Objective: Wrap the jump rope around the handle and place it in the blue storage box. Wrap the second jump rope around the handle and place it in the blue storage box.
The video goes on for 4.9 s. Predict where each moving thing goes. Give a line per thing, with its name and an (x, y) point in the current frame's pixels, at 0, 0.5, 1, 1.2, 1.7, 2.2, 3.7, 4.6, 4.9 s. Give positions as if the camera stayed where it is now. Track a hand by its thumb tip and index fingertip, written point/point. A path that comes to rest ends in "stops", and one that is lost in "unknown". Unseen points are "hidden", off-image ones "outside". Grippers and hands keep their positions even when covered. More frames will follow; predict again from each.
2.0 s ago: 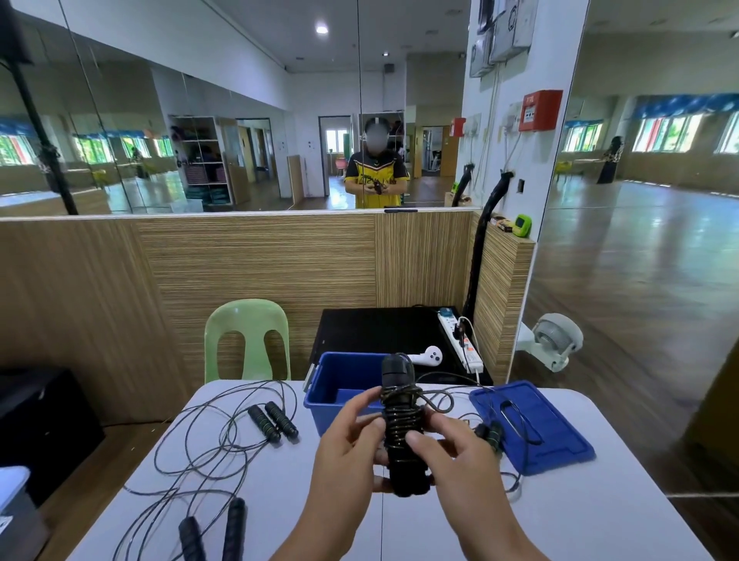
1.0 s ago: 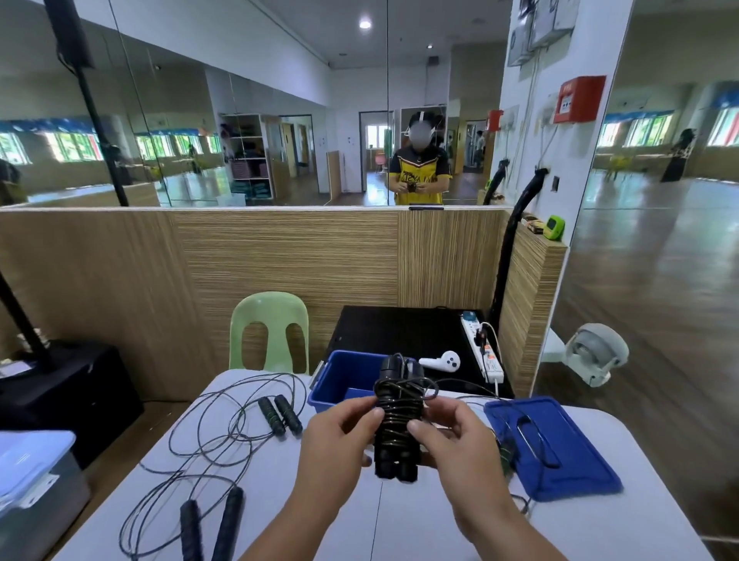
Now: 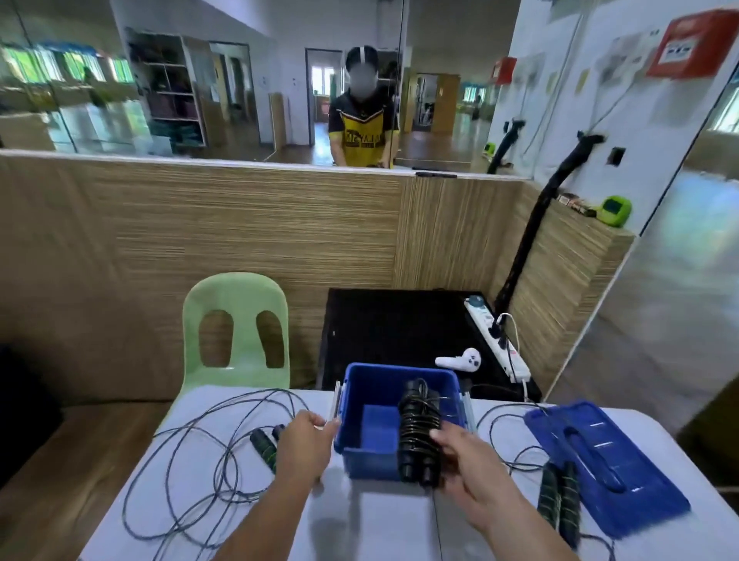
black jump rope: (419, 431) (400, 419) (381, 439) (377, 445) (370, 444) (371, 440) (382, 433) stops
left hand: (335, 417)/(325, 432) (347, 444)/(346, 462) (349, 473)/(346, 478) (350, 474)/(346, 478) (348, 465)/(344, 471) (349, 460)/(345, 468) (362, 465)/(364, 481) (560, 507)/(561, 511) (617, 471)/(625, 473)
right hand: (429, 440)/(425, 431) (408, 423)/(404, 415) (385, 437)/(385, 431) (383, 442)/(382, 435) (376, 448)/(379, 438) (394, 441)/(396, 440) (468, 483)/(488, 450) (614, 555)/(624, 537) (603, 515)/(610, 502)

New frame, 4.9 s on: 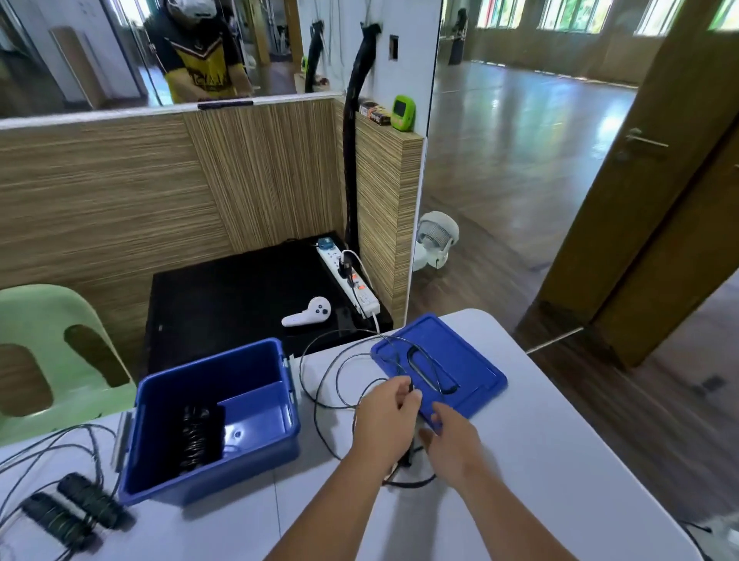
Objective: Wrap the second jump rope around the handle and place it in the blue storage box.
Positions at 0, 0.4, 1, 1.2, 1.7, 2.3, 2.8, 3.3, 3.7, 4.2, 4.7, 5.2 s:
jump rope with green-striped black handles: (409, 451) (403, 423) (401, 433) (401, 431) (409, 423) (400, 457) outside outside outside outside outside outside
left hand: (416, 391)/(421, 391) (401, 405)/(408, 406) (389, 428)/(399, 419) (389, 429)/(404, 421) (399, 423)/(404, 403) (394, 456)/(394, 430) outside outside outside outside (513, 420)/(510, 391) (653, 560)/(633, 536)
right hand: (422, 429)/(433, 411) (415, 426)/(416, 404) (412, 441)/(408, 425) (413, 445)/(403, 425) (424, 430)/(416, 398) (420, 466)/(407, 428) outside/(375, 558) outside outside outside outside outside

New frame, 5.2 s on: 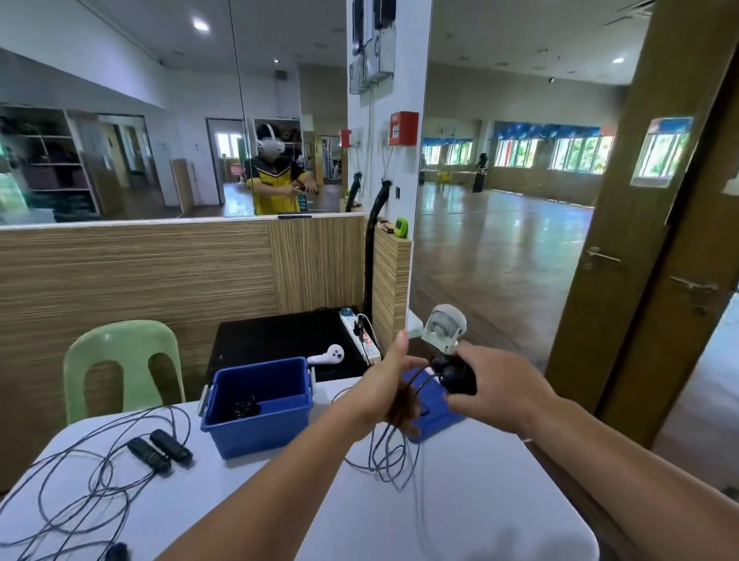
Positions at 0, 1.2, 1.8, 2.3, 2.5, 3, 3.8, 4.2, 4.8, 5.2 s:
jump rope with green-striped black handles: (454, 376) (490, 353) (478, 355) (462, 360) (458, 370) (461, 397) (470, 374) (454, 367) (433, 374) (423, 403)
left hand: (406, 332)/(432, 367) (435, 377)/(440, 405) (423, 384)/(430, 409) (426, 395)/(428, 423) (409, 406)/(407, 417) (416, 369)/(400, 386) (442, 397)/(440, 409) (421, 424)/(426, 415) (395, 412)/(390, 427) (388, 395)/(382, 402)
right hand: (451, 398)/(457, 375) (518, 320)/(482, 315) (517, 322)/(480, 312) (478, 318)/(465, 317) (465, 325)/(458, 331) (454, 360)/(453, 370) (481, 341)/(469, 348) (474, 332)/(460, 338) (455, 326)/(431, 337) (434, 350)/(414, 367)

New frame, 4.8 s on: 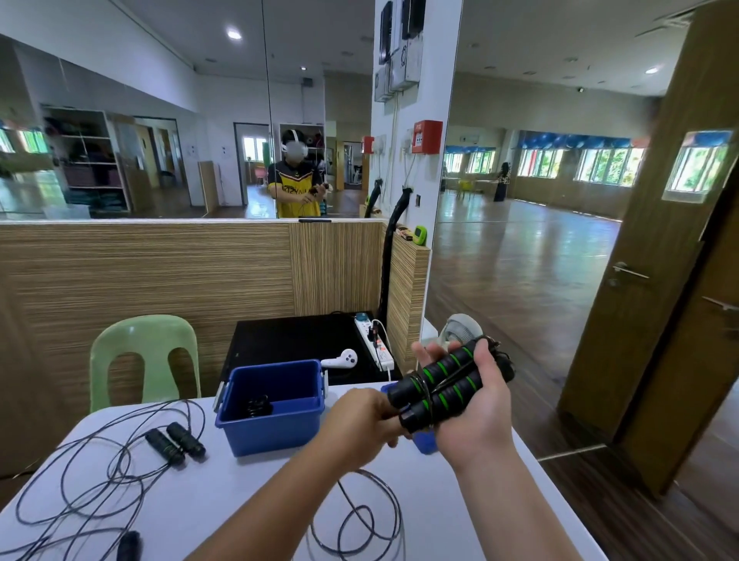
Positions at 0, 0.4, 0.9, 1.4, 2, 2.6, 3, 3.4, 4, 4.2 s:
jump rope with green-striped black handles: (448, 385) (437, 415) (427, 423) (437, 420) (448, 394) (446, 388) (428, 377) (405, 368) (399, 371) (395, 366)
left hand: (408, 422)/(402, 436) (401, 404)/(395, 410) (399, 407)/(386, 415) (397, 384)/(388, 404) (407, 395)/(418, 426) (426, 389)/(394, 358) (412, 387)/(401, 365) (387, 376)/(384, 360) (387, 380)/(380, 365) (381, 369)/(377, 361)
right hand: (473, 338)/(448, 348) (451, 362)/(429, 377) (420, 391)/(415, 390) (434, 390)/(425, 396) (452, 365)/(441, 367) (465, 354)/(451, 357) (449, 343)/(417, 340) (389, 409)/(385, 411) (380, 408)/(381, 428) (382, 400)/(385, 429)

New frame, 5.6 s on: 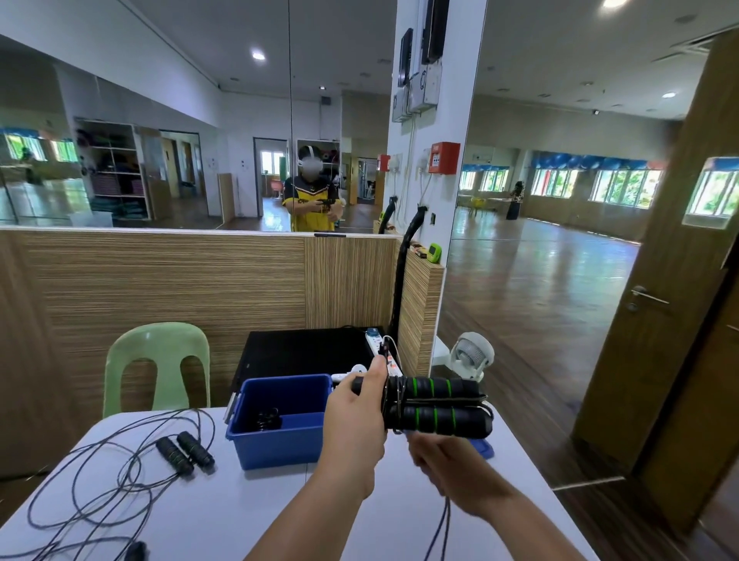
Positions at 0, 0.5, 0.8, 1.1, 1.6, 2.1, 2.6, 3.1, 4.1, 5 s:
jump rope with green-striped black handles: (423, 406) (422, 415) (418, 422) (408, 419) (385, 405) (397, 408) (399, 408) (408, 419) (376, 406) (394, 414)
left hand: (379, 358)/(387, 395) (381, 361)/(387, 399) (383, 365)/(390, 404) (374, 367)/(381, 405) (352, 364)/(362, 400) (355, 365)/(365, 403) (362, 369)/(369, 402) (376, 374)/(378, 402) (343, 368)/(354, 396) (352, 378)/(363, 414)
right hand: (408, 452)/(424, 478) (419, 390)/(436, 405) (405, 364)/(446, 371) (412, 341)/(427, 370) (394, 407)/(379, 428) (382, 461)/(367, 493) (393, 442)/(395, 454) (413, 380)/(433, 387) (392, 416)/(377, 429) (389, 465)/(374, 492)

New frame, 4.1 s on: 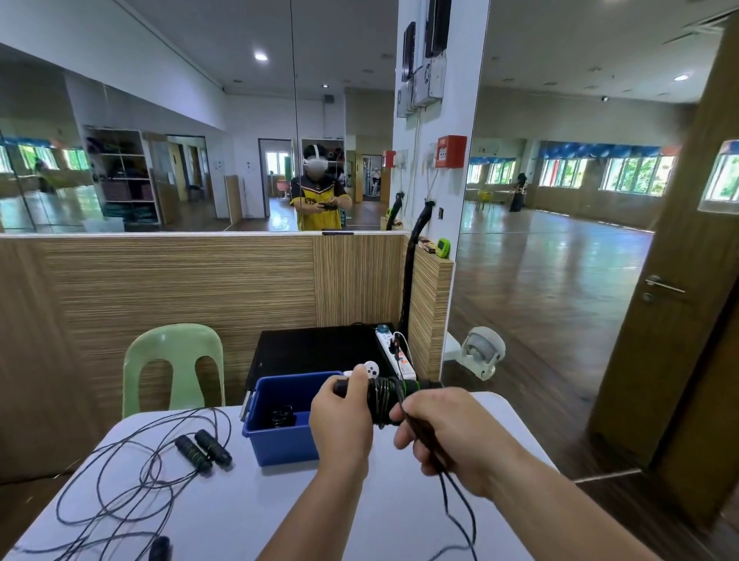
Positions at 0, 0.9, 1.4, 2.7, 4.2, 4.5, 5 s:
jump rope with green-striped black handles: (391, 400) (409, 408) (428, 420) (396, 399) (420, 411) (417, 410) (394, 400)
left hand: (358, 364)/(369, 391) (366, 374)/(378, 408) (393, 374)/(396, 399) (357, 360)/(370, 388) (381, 364)/(389, 395) (377, 362)/(386, 392) (357, 361)/(370, 389)
right hand: (408, 409)/(393, 423) (406, 458)/(392, 485) (450, 456)/(464, 464) (403, 420)/(401, 434) (439, 389)/(468, 393) (426, 347)/(458, 363) (421, 391)/(413, 410)

